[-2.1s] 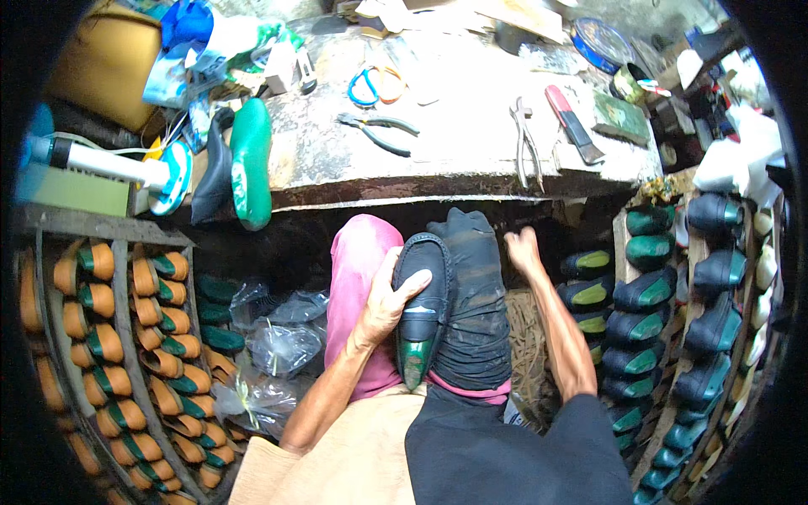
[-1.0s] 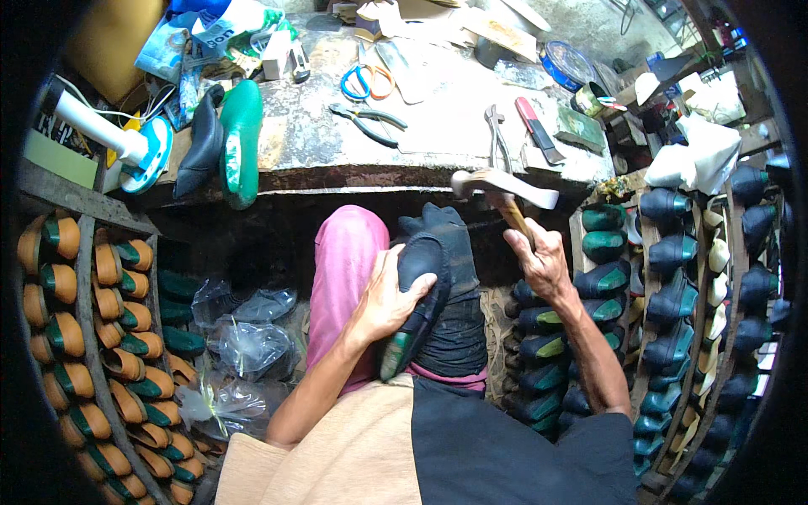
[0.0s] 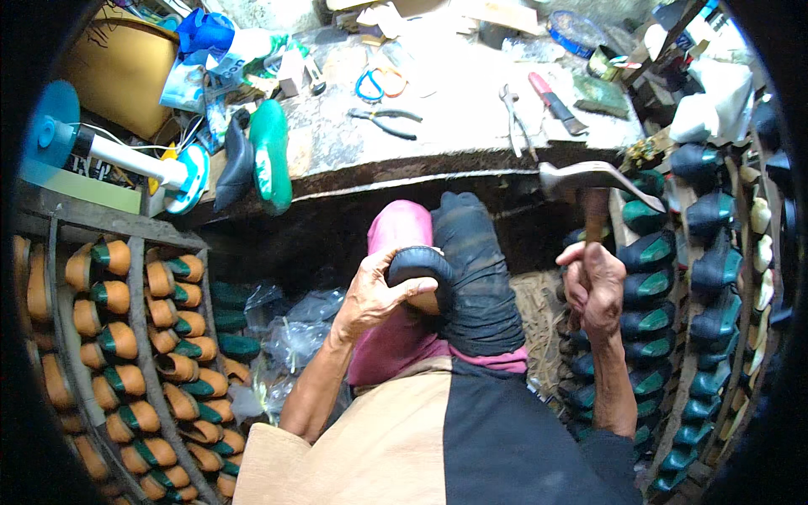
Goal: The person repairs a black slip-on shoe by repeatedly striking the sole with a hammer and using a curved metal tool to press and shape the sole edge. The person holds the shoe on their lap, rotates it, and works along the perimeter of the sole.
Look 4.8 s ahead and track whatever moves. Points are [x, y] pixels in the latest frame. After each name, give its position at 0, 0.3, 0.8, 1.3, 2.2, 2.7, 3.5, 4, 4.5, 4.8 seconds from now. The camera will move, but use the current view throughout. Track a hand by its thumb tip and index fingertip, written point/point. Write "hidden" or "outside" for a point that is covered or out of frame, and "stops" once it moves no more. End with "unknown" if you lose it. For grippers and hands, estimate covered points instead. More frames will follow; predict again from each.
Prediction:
black slip-on shoe on a green last: [420, 278] [411, 293] [464, 305] [491, 305] [419, 275] [450, 291] [440, 280] stops
wooden-handled cobbler's hammer: [595, 212] [495, 285] [543, 285] [565, 288] [539, 271] [528, 231] hidden hidden hidden hidden
red-handled flat knife: [555, 104] [555, 104] [555, 104] [555, 104] [555, 104] [555, 104] [547, 94] [590, 98] [511, 212] [506, 211]
left hand: [436, 288]/[432, 255] [427, 313]/[425, 276] [486, 325]/[484, 293] [510, 317]/[509, 287] [424, 261]/[407, 217] [445, 227]/[463, 227] [425, 206]/[461, 219] [426, 209]/[455, 213] [467, 256]/[450, 203] [462, 256]/[449, 204]
right hand: [597, 241]/[563, 261] [502, 316]/[501, 327] [550, 318]/[563, 323] [578, 311]/[607, 310] [535, 298]/[539, 305] [533, 253]/[535, 254] [546, 108]/[554, 101] [577, 103]/[579, 95] [515, 201]/[497, 209] [505, 198]/[490, 206]

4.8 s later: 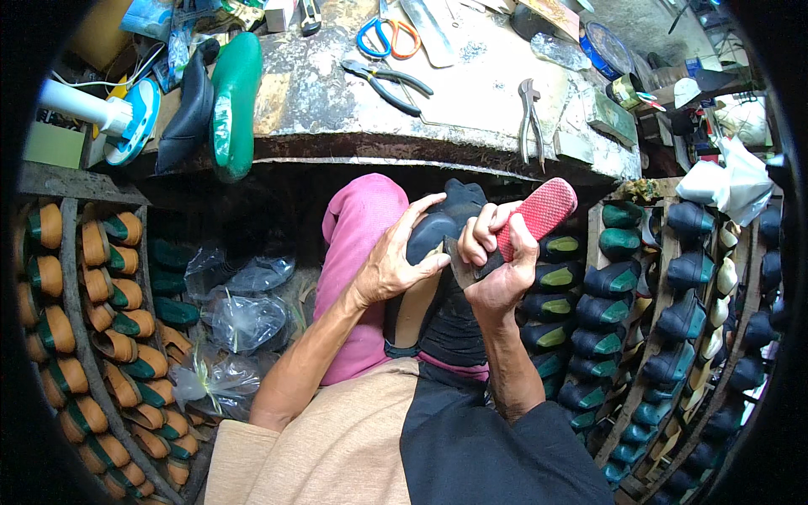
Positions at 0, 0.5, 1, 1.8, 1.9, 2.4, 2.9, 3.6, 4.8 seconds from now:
black slip-on shoe on a green last: [419, 288] [420, 291] [421, 298] [417, 296] [420, 294] [421, 292] [418, 290] [422, 284] [458, 290]
red-handled flat knife: [515, 232] [523, 271] [501, 246] [522, 291] [522, 279] [520, 268] [510, 289] [556, 93] [564, 104]
left hand: [447, 262]/[439, 197] [445, 247]/[433, 194] [451, 267]/[430, 184] [450, 276]/[432, 193] [453, 275]/[432, 190] [451, 267]/[430, 195] [415, 218]/[428, 210] [444, 310]/[457, 263] [476, 316]/[489, 276]
right hand: [519, 218]/[500, 222] [501, 271]/[497, 269] [482, 248]/[480, 241] [505, 276]/[499, 283] [503, 261]/[504, 262] [509, 250]/[499, 259] [494, 273]/[493, 282] [560, 102]/[573, 91] [491, 262]/[493, 278]

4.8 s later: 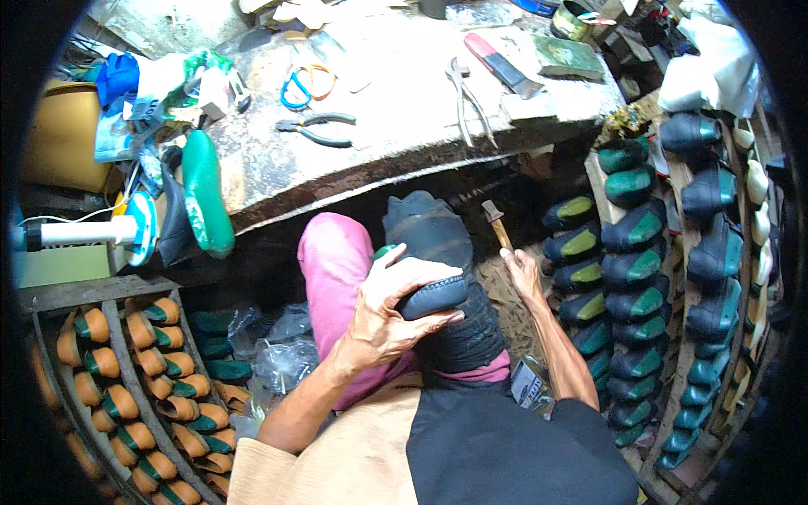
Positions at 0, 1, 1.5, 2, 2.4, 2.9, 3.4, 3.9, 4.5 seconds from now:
black slip-on shoe on a green last: [427, 299] [367, 298] [437, 297] [402, 286] [426, 306] [421, 301] [403, 299] [409, 295] [398, 291]
wooden-handled cobbler's hammer: [500, 230] [448, 300] [523, 293] [529, 268] [573, 313] [521, 290] [534, 287] [516, 249] hidden
left hand: [455, 320]/[455, 277] [375, 335]/[365, 291] [458, 320]/[456, 265] [447, 311]/[447, 256] [444, 320]/[420, 268] [443, 313]/[415, 261] [375, 280]/[400, 265] [403, 309]/[401, 260] [377, 271]/[397, 258]
right hand: [502, 250]/[510, 265] [452, 318]/[450, 314] [534, 288]/[513, 327] [528, 284]/[532, 287] [586, 300]/[560, 332] [520, 301]/[529, 302] [543, 291]/[524, 324] [515, 265]/[515, 288] [476, 199]/[488, 193]

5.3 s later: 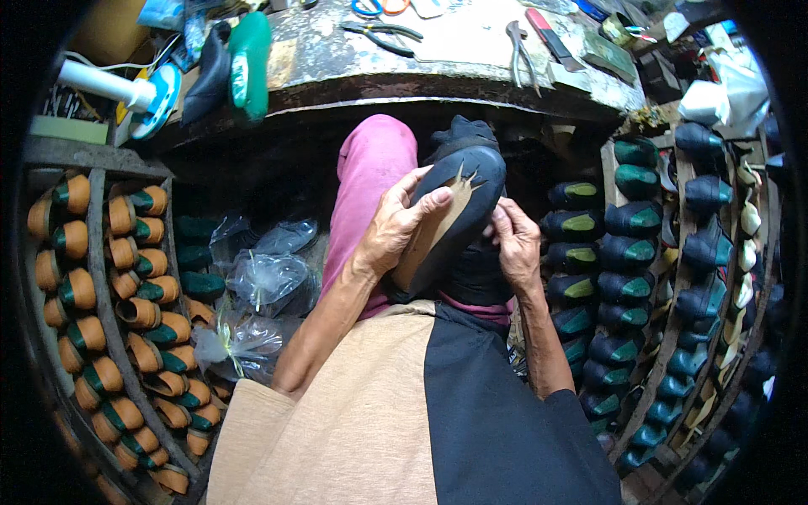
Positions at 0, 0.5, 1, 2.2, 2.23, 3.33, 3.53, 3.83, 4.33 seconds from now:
black slip-on shoe on a green last: [448, 221] [430, 215] [437, 215] [443, 227] [443, 228] [430, 221] stops
left hand: [442, 188]/[449, 176] [405, 169]/[436, 177] [437, 222]/[441, 184] [426, 220]/[436, 197] [425, 220]/[436, 197] [403, 183]/[432, 198] [402, 183]/[432, 201] [405, 184]/[428, 195] [414, 182]/[427, 192]
right hand: [498, 206]/[486, 198] [481, 216]/[469, 195] [449, 211]/[464, 184] [473, 211]/[464, 199] [473, 212]/[465, 199] [462, 191]/[445, 180] [461, 192]/[446, 184] [457, 192]/[447, 186] [442, 191]/[425, 193]

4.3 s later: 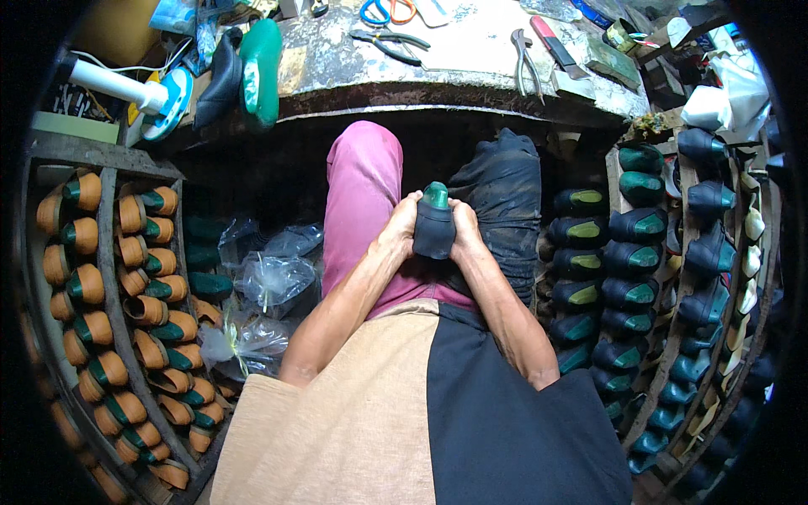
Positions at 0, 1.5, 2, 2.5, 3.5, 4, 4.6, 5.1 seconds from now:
black slip-on shoe on a green last: [434, 223] [446, 192] [441, 209] [433, 248] [433, 192] [439, 200] [456, 213] [459, 210]
curved metal lasting pliers: [525, 62] [525, 62] [525, 62] [525, 62] [522, 62] [484, 226] [491, 267] [499, 254]
left hand: [420, 188]/[433, 198] [434, 223]/[438, 141] [424, 237]/[440, 167] [402, 256]/[430, 255] [448, 178]/[436, 122] [448, 180]/[445, 139] [465, 199]/[474, 176] [469, 191]/[480, 176]
right hand: [448, 197]/[431, 199] [459, 223]/[450, 142] [461, 241]/[457, 166] [448, 285]/[454, 238] [506, 65]/[529, 55] [488, 249]/[473, 256] [489, 294]/[484, 294] [498, 280]/[495, 278]

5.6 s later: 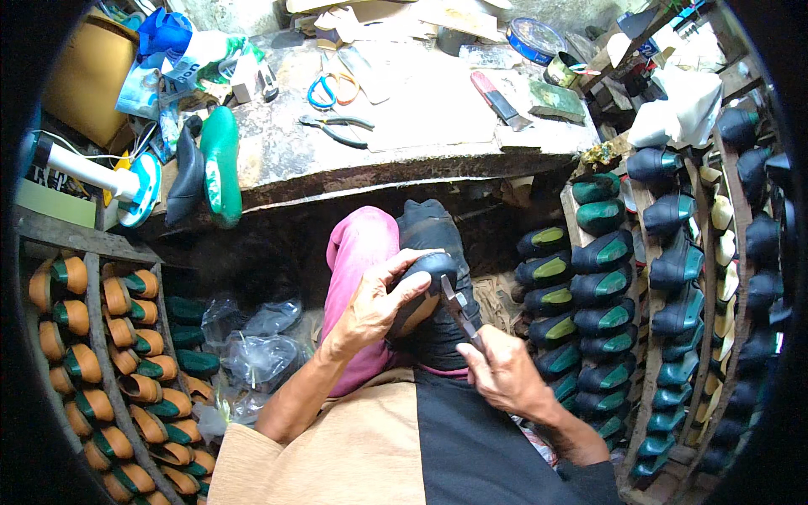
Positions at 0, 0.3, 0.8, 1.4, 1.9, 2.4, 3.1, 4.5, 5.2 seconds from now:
black slip-on shoe on a green last: [423, 288] [423, 290] [424, 286] [420, 287] [429, 296] [427, 265] [403, 275] [412, 278] [410, 280]
curved metal lasting pliers: [462, 316] [454, 334] [449, 330] [441, 330] [478, 292] [464, 189] [457, 117] [449, 206] [435, 223]
left hand: [430, 280]/[440, 262] [442, 289]/[450, 268] [447, 289]/[453, 261] [438, 291]/[447, 270] [450, 297]/[447, 272] [445, 256]/[437, 245] [425, 245]/[423, 241] [438, 252]/[431, 245] [432, 249]/[428, 241]
right hand: [464, 347]/[479, 350] [446, 365]/[462, 365] [436, 356]/[449, 353] [434, 361]/[442, 358] [481, 323]/[483, 347] [481, 223]/[499, 220] [467, 134]/[464, 121] [436, 235]/[440, 233] [437, 261]/[438, 243]

